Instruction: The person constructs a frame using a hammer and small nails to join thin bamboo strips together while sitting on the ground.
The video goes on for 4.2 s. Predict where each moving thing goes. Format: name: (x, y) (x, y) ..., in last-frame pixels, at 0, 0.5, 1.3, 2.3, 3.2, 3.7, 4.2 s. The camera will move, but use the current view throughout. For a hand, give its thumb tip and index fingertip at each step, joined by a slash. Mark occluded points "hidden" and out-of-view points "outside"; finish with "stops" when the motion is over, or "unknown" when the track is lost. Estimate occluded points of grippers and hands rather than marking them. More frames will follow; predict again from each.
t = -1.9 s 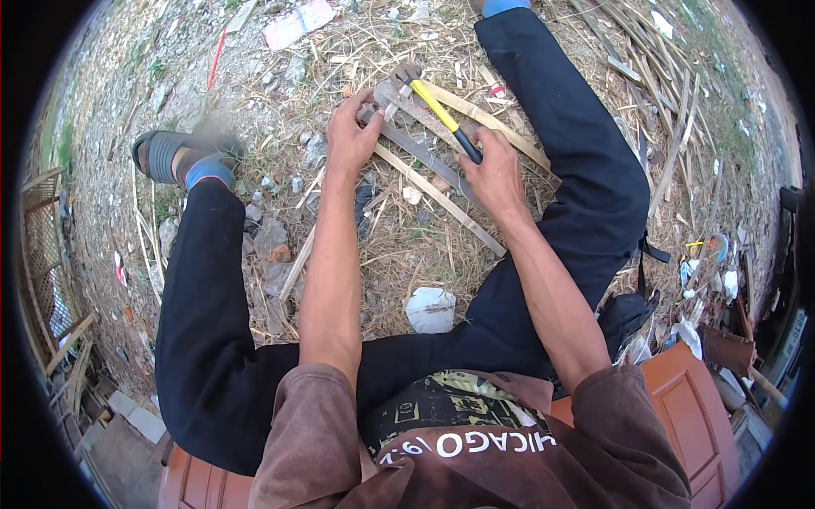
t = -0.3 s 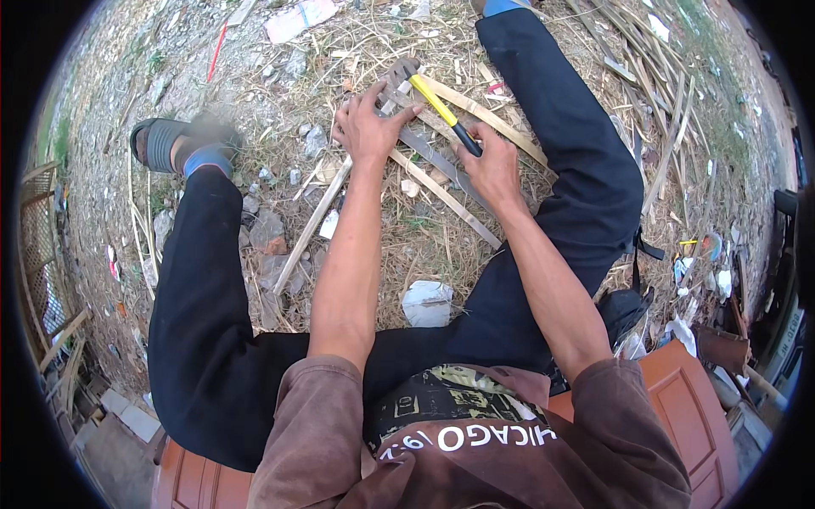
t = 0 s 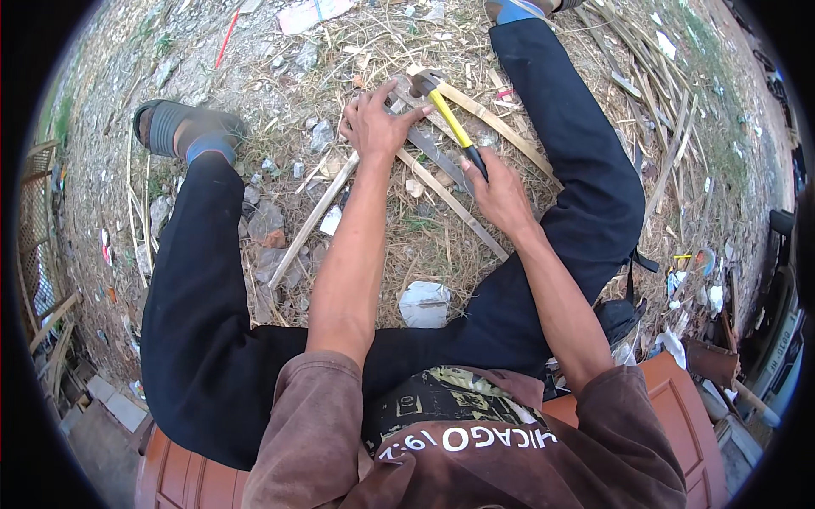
claw hammer with yellow and black handle: (451, 120) (449, 97) (446, 124) (455, 112) (476, 78) (464, 79) (437, 71)
left hand: (432, 114)/(391, 85) (434, 113)/(396, 84) (429, 113)/(390, 85) (430, 111)/(394, 81) (430, 114)/(388, 85) (426, 129)/(388, 86) (420, 133)/(388, 88)
right hand: (465, 162)/(476, 161) (467, 139)/(478, 140) (459, 155)/(475, 154) (462, 153)/(476, 156) (508, 99)/(517, 93) (483, 70)/(493, 62) (438, 43)/(439, 36)

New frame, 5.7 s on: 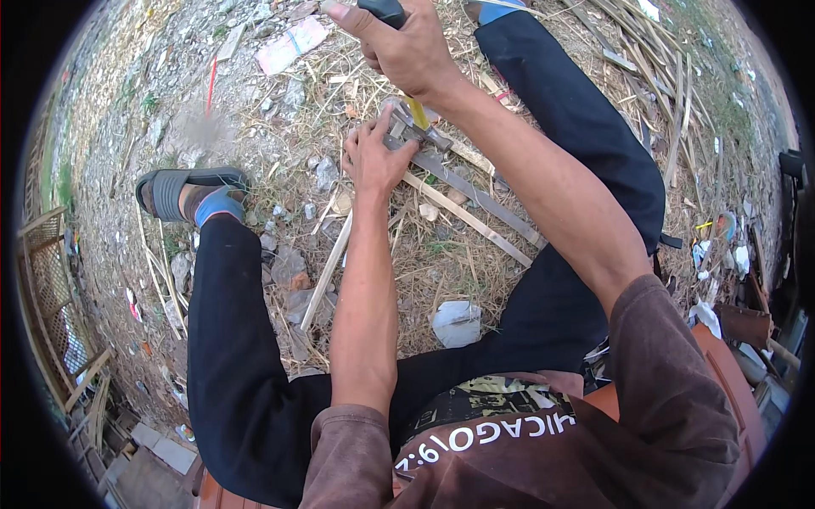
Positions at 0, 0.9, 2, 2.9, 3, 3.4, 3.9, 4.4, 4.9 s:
claw hammer with yellow and black handle: (414, 104) (421, 95) (606, 120) (599, 150) (597, 151) (681, 176) (706, 257) (655, 185) (660, 169)
left hand: (415, 149)/(388, 109) (406, 145)/(381, 115) (391, 81)/(400, 68) (416, 129)/(392, 105) (439, 131)/(394, 103) (449, 123)/(385, 102) (433, 115)/(370, 91) (377, 98)/(346, 86) (383, 98)/(362, 95)
right hand: (345, 17)/(366, 44) (440, 11)/(449, 52) (748, 126)/(717, 128) (749, 138)/(713, 136) (748, 140)/(712, 139) (792, 240)/(769, 234) (711, 184)/(708, 196) (618, 144)/(614, 137) (610, 140)/(607, 138)

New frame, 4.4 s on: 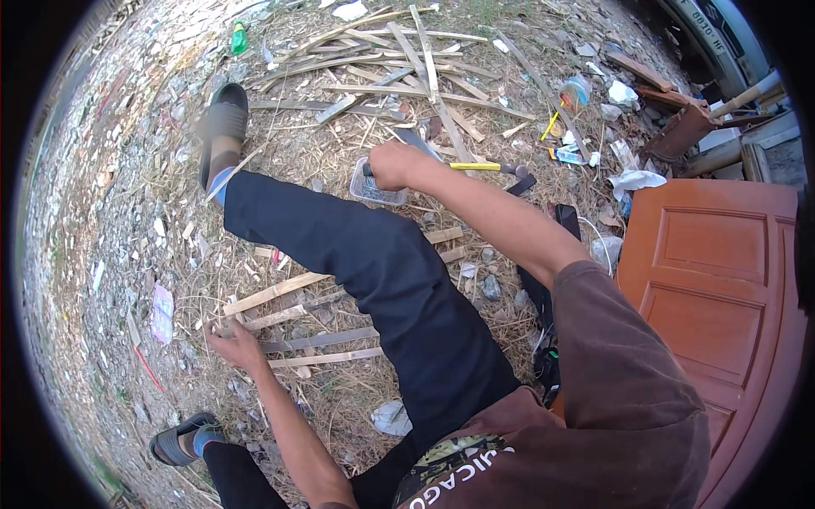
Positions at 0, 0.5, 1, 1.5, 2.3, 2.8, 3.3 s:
claw hammer with yellow and black handle: (458, 165) (453, 145) (449, 148) (405, 135) (340, 215) (198, 277) (216, 331)
left hand: (229, 315)/(209, 322) (233, 310)/(224, 315) (217, 320)/(210, 319) (216, 322)/(212, 319) (292, 290)/(291, 279) (236, 336)/(252, 326) (190, 343)/(182, 328)
right hand: (392, 178)/(388, 173) (389, 178)/(388, 176) (378, 175)/(379, 170) (398, 168)/(397, 163) (287, 292)/(270, 277) (216, 333)/(209, 288) (166, 252)/(189, 262)

